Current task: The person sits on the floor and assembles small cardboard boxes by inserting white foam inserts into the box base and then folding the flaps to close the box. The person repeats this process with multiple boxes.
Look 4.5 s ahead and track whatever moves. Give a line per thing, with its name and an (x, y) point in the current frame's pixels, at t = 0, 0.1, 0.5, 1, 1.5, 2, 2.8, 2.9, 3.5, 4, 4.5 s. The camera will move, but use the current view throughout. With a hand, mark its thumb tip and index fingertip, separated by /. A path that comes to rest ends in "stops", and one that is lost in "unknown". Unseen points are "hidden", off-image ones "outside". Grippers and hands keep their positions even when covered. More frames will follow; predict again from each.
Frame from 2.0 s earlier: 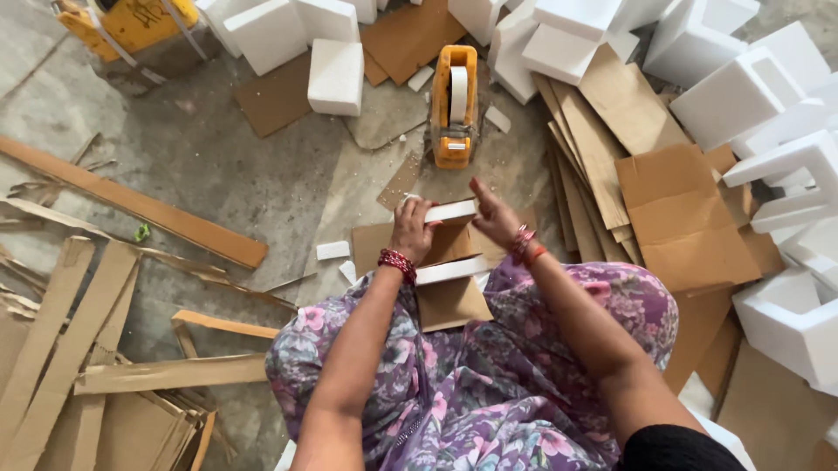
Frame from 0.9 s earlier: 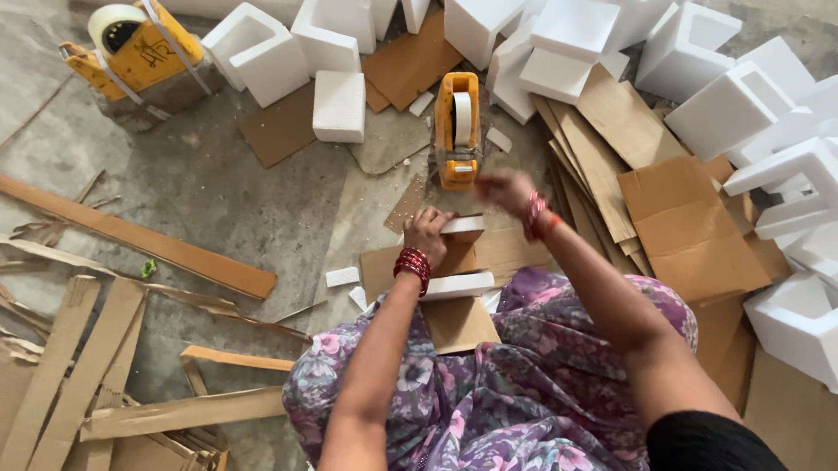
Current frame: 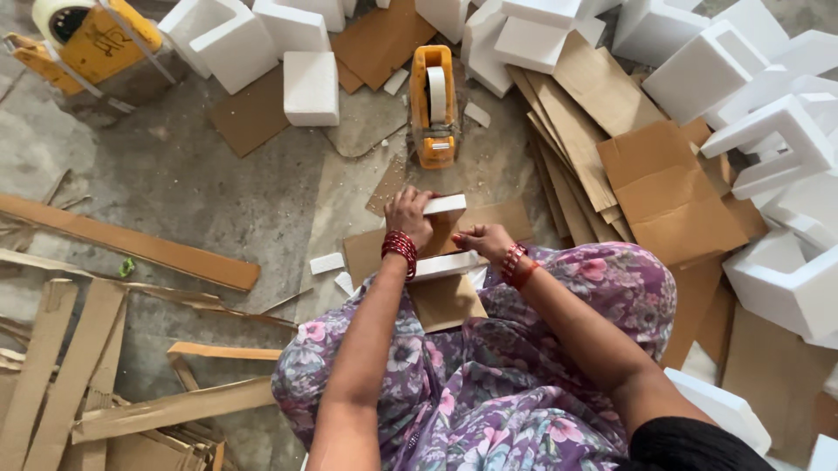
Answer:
cardboard-wrapped U-shaped foam insert: (443, 242) (443, 241) (443, 241) (442, 240) (446, 234) (442, 243) (444, 234) (448, 233) (449, 226) (453, 234) (451, 241)
left hand: (420, 219)/(435, 197) (421, 219)/(436, 196) (420, 219)/(439, 198) (418, 220)/(437, 199) (421, 216)/(439, 194) (421, 219)/(436, 201) (416, 205)/(425, 187) (421, 207)/(429, 185) (427, 204)/(438, 183) (425, 209)/(436, 188) (441, 215)/(443, 193)
right hand: (458, 238)/(458, 239) (455, 237)/(458, 239) (446, 212)/(457, 199) (456, 149)/(449, 157) (434, 178)/(435, 177) (457, 204)/(460, 194) (447, 141)/(450, 134) (441, 127)/(447, 129) (446, 224)/(448, 231) (437, 230)/(444, 232) (443, 230)/(443, 221)

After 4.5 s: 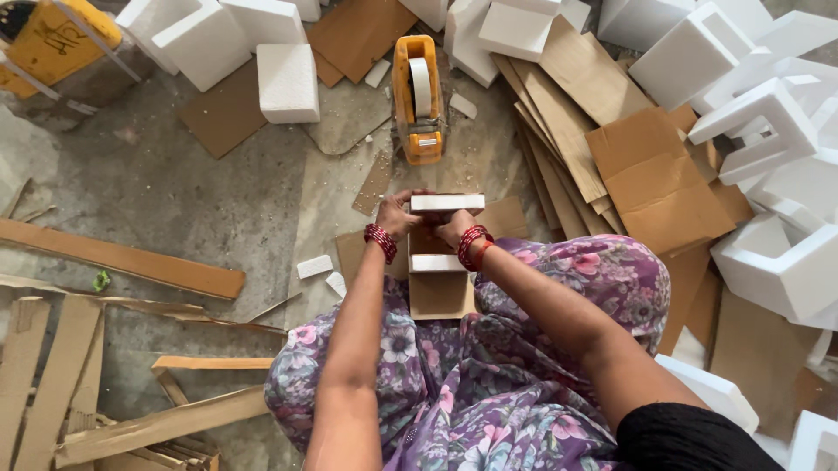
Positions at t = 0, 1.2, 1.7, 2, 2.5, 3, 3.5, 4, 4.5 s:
cardboard-wrapped U-shaped foam insert: (441, 242) (443, 237) (446, 240) (445, 239) (439, 229) (436, 226) (420, 242) (420, 234) (418, 232)
left hand: (430, 217)/(430, 194) (427, 217)/(423, 201) (430, 222)/(424, 192) (426, 225)/(417, 207) (402, 244)/(387, 226) (428, 240)/(393, 206) (402, 229)/(418, 195) (392, 219)/(410, 190) (390, 213)/(404, 196)
right hand: (433, 230)/(433, 222) (416, 162)/(420, 167) (432, 199)/(444, 187) (435, 191)/(441, 174) (443, 199)/(436, 183) (450, 214)/(465, 216) (435, 224)/(417, 180) (433, 213)/(421, 191) (425, 214)/(417, 193)

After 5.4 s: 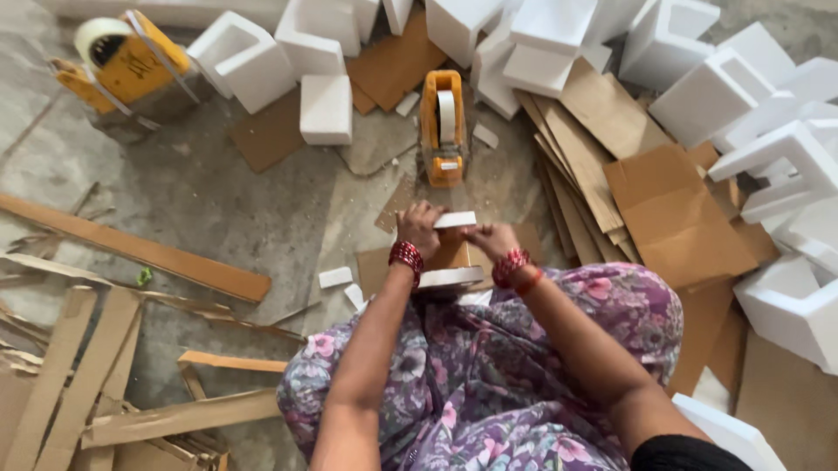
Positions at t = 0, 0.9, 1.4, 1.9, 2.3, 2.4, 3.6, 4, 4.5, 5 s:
cardboard-wrapped U-shaped foam insert: (449, 250) (451, 254) (456, 258) (453, 261) (453, 257) (454, 254) (469, 246) stops
left hand: (430, 230)/(446, 210) (428, 236)/(449, 216) (434, 236)/(444, 221) (434, 237)/(446, 224) (431, 236)/(445, 220) (431, 235)/(445, 220) (458, 232)/(455, 208) (444, 233)/(454, 209) (448, 241)/(462, 214) (452, 234)/(450, 216)
right hand: (465, 234)/(465, 234) (471, 235)/(476, 228) (450, 177)/(450, 183) (448, 230)/(449, 229) (464, 218)/(460, 214) (467, 205)/(461, 201) (453, 177)/(456, 180) (459, 255)/(462, 260) (458, 250)/(460, 248) (472, 246)/(479, 241)

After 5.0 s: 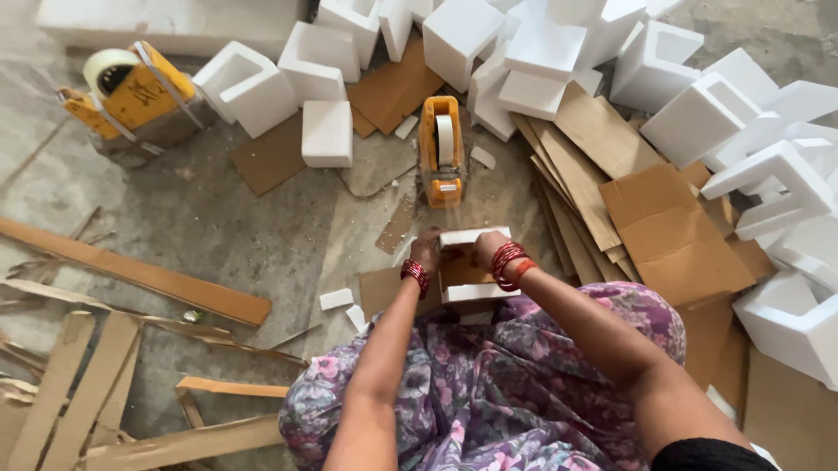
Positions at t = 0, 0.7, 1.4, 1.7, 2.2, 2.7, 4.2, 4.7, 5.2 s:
right hand: (473, 262)/(480, 257) (452, 203)/(448, 204) (454, 228)/(466, 218) (454, 222)/(465, 208) (499, 242)/(503, 226) (462, 171)/(467, 172) (462, 274)/(459, 269) (472, 253)/(466, 253) (469, 267)/(467, 266)

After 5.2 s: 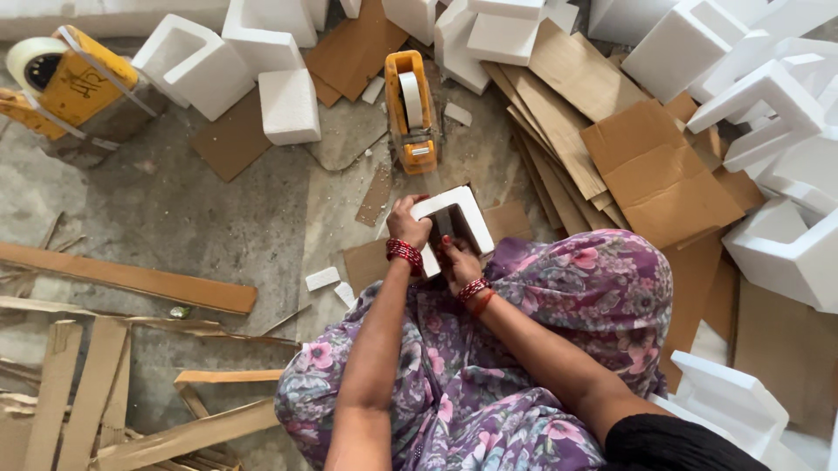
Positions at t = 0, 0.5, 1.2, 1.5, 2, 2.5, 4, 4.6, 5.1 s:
cardboard-wrapped U-shaped foam insert: (450, 229) (449, 227) (446, 226) (442, 241) (440, 245) (441, 256) (450, 269) hidden hidden
brown cardboard strip: (367, 262) (367, 262) (367, 262) (367, 262) (367, 262) (367, 262) (367, 262) (367, 262) (453, 247)
left hand: (422, 216)/(423, 197) (421, 216)/(424, 197) (426, 217)/(417, 200) (423, 228)/(418, 210) (421, 229)/(416, 210) (429, 266)/(429, 254) (426, 267)/(412, 240) (385, 260)/(371, 247) (377, 265)/(348, 255)
right hand: (447, 238)/(446, 237) (429, 220)/(423, 216) (431, 252)/(427, 253) (432, 163)/(436, 164) (420, 162)/(419, 170) (425, 229)/(429, 217) (435, 221)/(436, 214) (767, 107)/(802, 83) (731, 138)/(744, 90)

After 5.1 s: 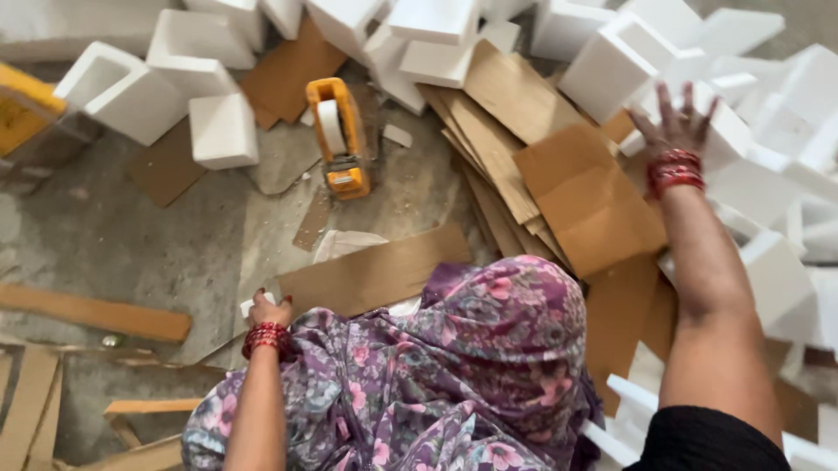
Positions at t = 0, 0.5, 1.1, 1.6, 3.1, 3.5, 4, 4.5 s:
white U-shaped foam insert: (697, 105) (558, 90) (391, 243) (386, 246) (356, 255) (360, 253) (359, 253) (353, 262)
brown cardboard strip: (376, 272) (368, 281) (348, 276) (334, 278) (315, 275) (316, 275) (317, 274) (347, 290)
left hand: (294, 296)/(265, 287) (296, 286)/(273, 271) (299, 269)/(283, 255) (305, 285)/(279, 268) (311, 282)/(308, 265) (297, 286)/(294, 278) (319, 286)/(315, 272) (346, 281)/(335, 270)
right hand: (627, 160)/(634, 113) (567, 122)/(589, 86) (402, 238)/(396, 202) (381, 276)/(367, 238) (314, 253)/(340, 238) (320, 253)/(346, 237) (314, 249)/(341, 239) (355, 224)/(358, 233)

